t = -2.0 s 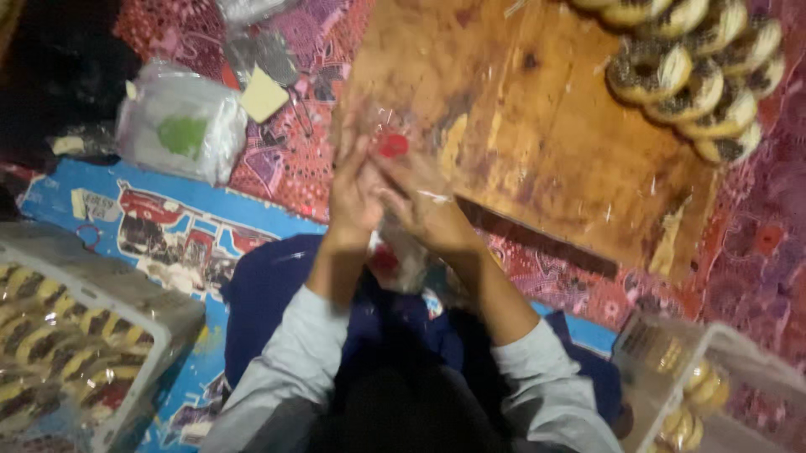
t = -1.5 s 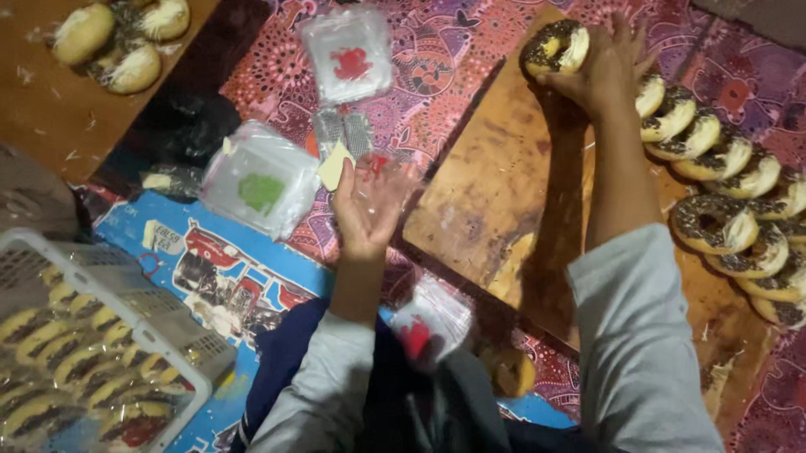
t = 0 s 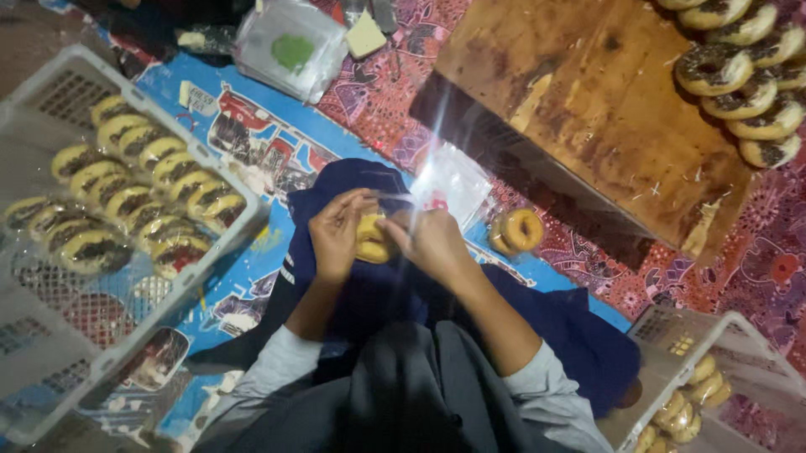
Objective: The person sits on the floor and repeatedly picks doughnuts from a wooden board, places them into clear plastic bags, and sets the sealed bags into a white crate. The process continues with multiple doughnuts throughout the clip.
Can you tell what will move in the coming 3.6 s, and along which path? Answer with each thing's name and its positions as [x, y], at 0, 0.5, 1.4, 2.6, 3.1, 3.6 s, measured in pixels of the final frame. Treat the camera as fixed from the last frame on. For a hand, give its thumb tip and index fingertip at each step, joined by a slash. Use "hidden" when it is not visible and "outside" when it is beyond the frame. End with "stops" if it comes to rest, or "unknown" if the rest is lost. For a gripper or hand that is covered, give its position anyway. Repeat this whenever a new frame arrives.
chocolate sprinkle and cheese doughnut: [370, 237] [387, 234] [378, 229] [518, 216] [484, 211] [530, 261]
clear plastic bag with red logo: [374, 229] [387, 230] [379, 224] [518, 216] [485, 212] [531, 264]
stack of bagged doughnuts: [518, 232] [518, 232] [518, 232] [518, 232] [523, 225] [594, 271]
left hand: [358, 204]/[366, 195] [373, 210]/[379, 204] [337, 188]/[351, 186] [514, 209]/[504, 205] [483, 205]/[486, 207] [545, 275]/[542, 244]
right hand: [384, 223]/[394, 219] [420, 177]/[421, 146] [399, 227]/[390, 210] [532, 216]/[530, 217] [531, 216]/[513, 227] [562, 269]/[562, 250]

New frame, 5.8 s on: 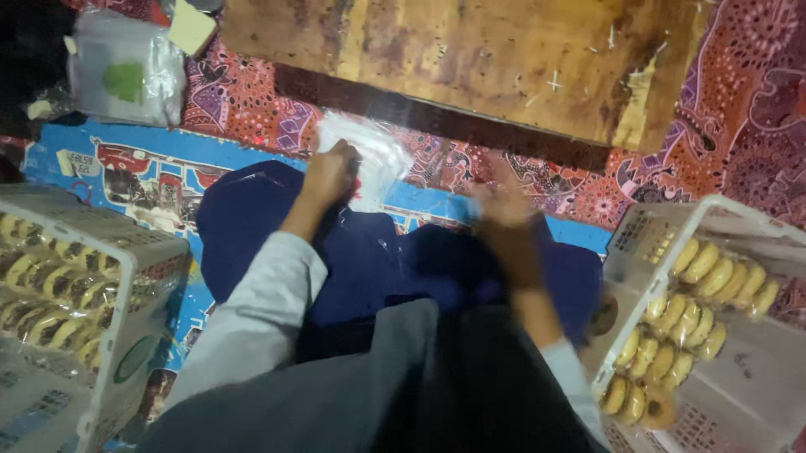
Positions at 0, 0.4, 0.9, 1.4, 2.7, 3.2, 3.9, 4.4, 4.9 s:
chocolate sprinkle and cheese doughnut: hidden hidden outside outside outside [458, 13] [450, 50] [439, 106] [310, 223]
clear plastic bag with red logo: [361, 161] [366, 160] [432, 70] [470, 51] outside outside [443, 25] [436, 104] [318, 216]
left hand: [355, 166]/[356, 162] [368, 129]/[357, 96] [446, 116]/[440, 116] [479, 116]/[476, 113] outside outside [464, 60]/[404, 3] [462, 185]/[463, 170] [299, 234]/[300, 223]
right hand: [484, 186]/[495, 168] [387, 147]/[388, 139] [462, 117]/[458, 84] [479, 87]/[488, 35] outside [456, 49]/outside [449, 81]/[495, 22] [462, 123]/[493, 72] [350, 219]/[349, 194]

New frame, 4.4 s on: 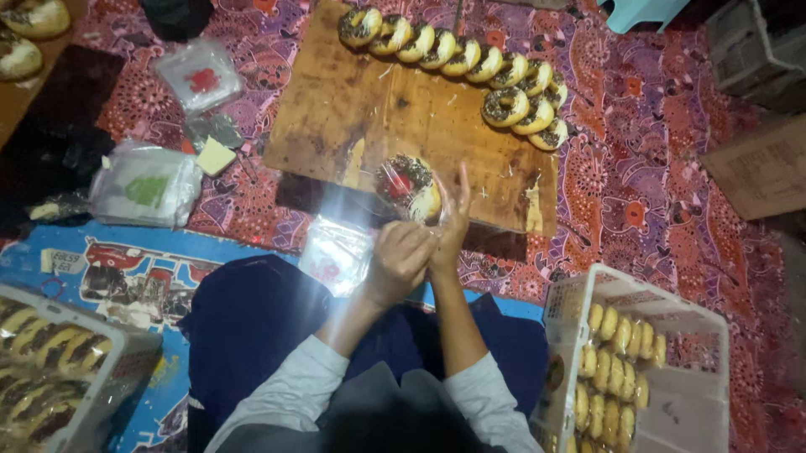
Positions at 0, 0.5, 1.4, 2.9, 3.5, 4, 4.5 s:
chocolate sprinkle and cheese doughnut: [409, 190] [306, 278] [240, 302] [265, 322] [352, 294] [410, 275] [410, 275]
clear plastic bag with red logo: [405, 193] [308, 278] [237, 296] [268, 321] [353, 295] [410, 277] [410, 277]
clear plastic bag with red logo: hidden hidden hidden hidden [341, 262] [342, 242] [371, 237]
left hand: [426, 244]/[426, 231] [296, 290]/[299, 279] [215, 317]/[217, 303] [245, 345]/[247, 359] [325, 266]/[329, 255] [345, 235]/[337, 218] [362, 232]/[360, 231]
right hand: [421, 207]/[439, 175] [336, 283]/[334, 266] [288, 318]/[284, 293] [314, 308]/[315, 305] [390, 254]/[401, 239] [349, 236]/[345, 239] [383, 232]/[388, 214]

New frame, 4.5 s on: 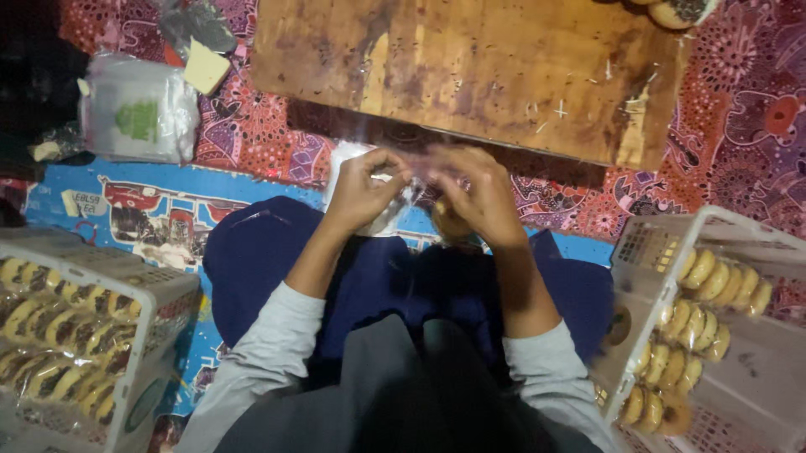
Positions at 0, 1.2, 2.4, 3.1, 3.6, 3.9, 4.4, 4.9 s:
chocolate sprinkle and cheese doughnut: outside outside [495, 29] [262, 312] [251, 318] [256, 307] [258, 272] [396, 227]
clear plastic bag with red logo: [416, 182] [558, 22] [480, 34] [289, 282] [285, 286] [288, 280] [284, 255] [405, 223]
left hand: [403, 173]/[401, 170] [529, 39]/[526, 4] [488, 110]/[440, 67] [265, 253]/[271, 242] [262, 279]/[268, 267] [268, 284]/[256, 268] [258, 282]/[268, 291] [364, 224]/[362, 221]
right hand: [434, 180]/[440, 152] [540, 82]/[546, 48] [461, 83]/[510, 28] [298, 262]/[302, 259] [299, 246]/[287, 226] [323, 284]/[313, 251] [329, 239]/[335, 246] [420, 201]/[417, 194]

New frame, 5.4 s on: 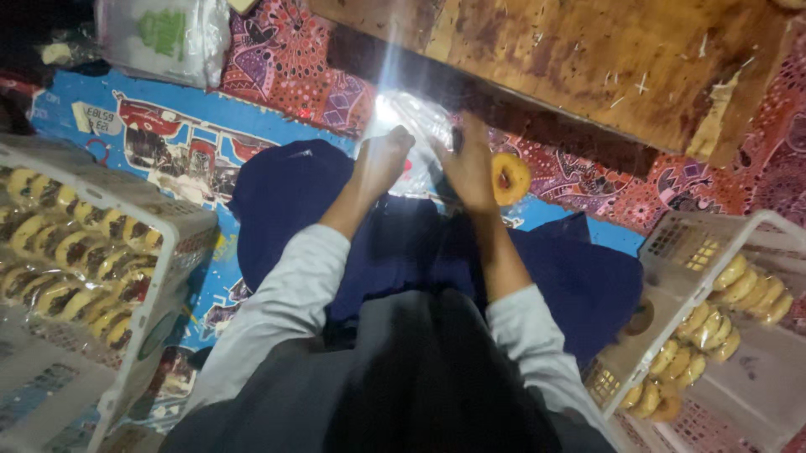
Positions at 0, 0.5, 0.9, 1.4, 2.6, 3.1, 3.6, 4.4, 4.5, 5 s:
chocolate sprinkle and cheese doughnut: outside outside outside outside outside [385, 49] [307, 238] [286, 258] [287, 261] [277, 234]
clear plastic bag with red logo: [411, 141] [409, 131] [419, 73] outside outside [382, 56] [311, 230] [285, 250] [287, 253] [280, 222]
left hand: [404, 150]/[407, 143] [398, 124]/[396, 115] [436, 102]/[442, 89] outside outside [415, 123]/[360, 90] [271, 221]/[277, 209] [277, 220]/[284, 210] [278, 221]/[285, 212] [258, 233]/[268, 216]
right hand: [447, 149]/[460, 131] [431, 141]/[429, 127] [463, 108]/[467, 64] [459, 14]/outside [367, 26]/outside [390, 89]/[426, 11] [333, 226]/[347, 212] [269, 246]/[254, 234] [265, 246]/[236, 230] [362, 209]/[357, 181]

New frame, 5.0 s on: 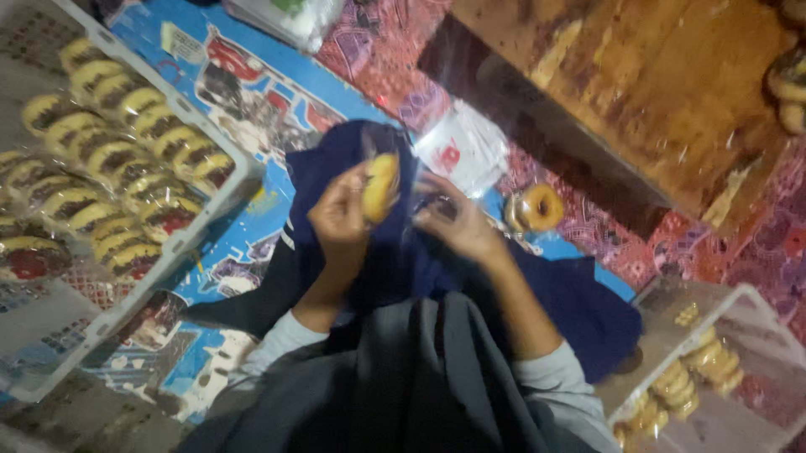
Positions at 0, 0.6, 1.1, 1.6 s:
chocolate sprinkle and cheese doughnut: [379, 187] [406, 176] [478, 193] [560, 191]
clear plastic bag with red logo: [383, 179] [396, 177] [458, 196] [538, 193]
left hand: [362, 182]/[371, 170] [355, 178]/[358, 187] [441, 199]/[439, 199] [543, 188]/[537, 184]
right hand: [437, 196]/[437, 169] [439, 167]/[430, 175] [482, 204]/[483, 196] [572, 208]/[559, 199]

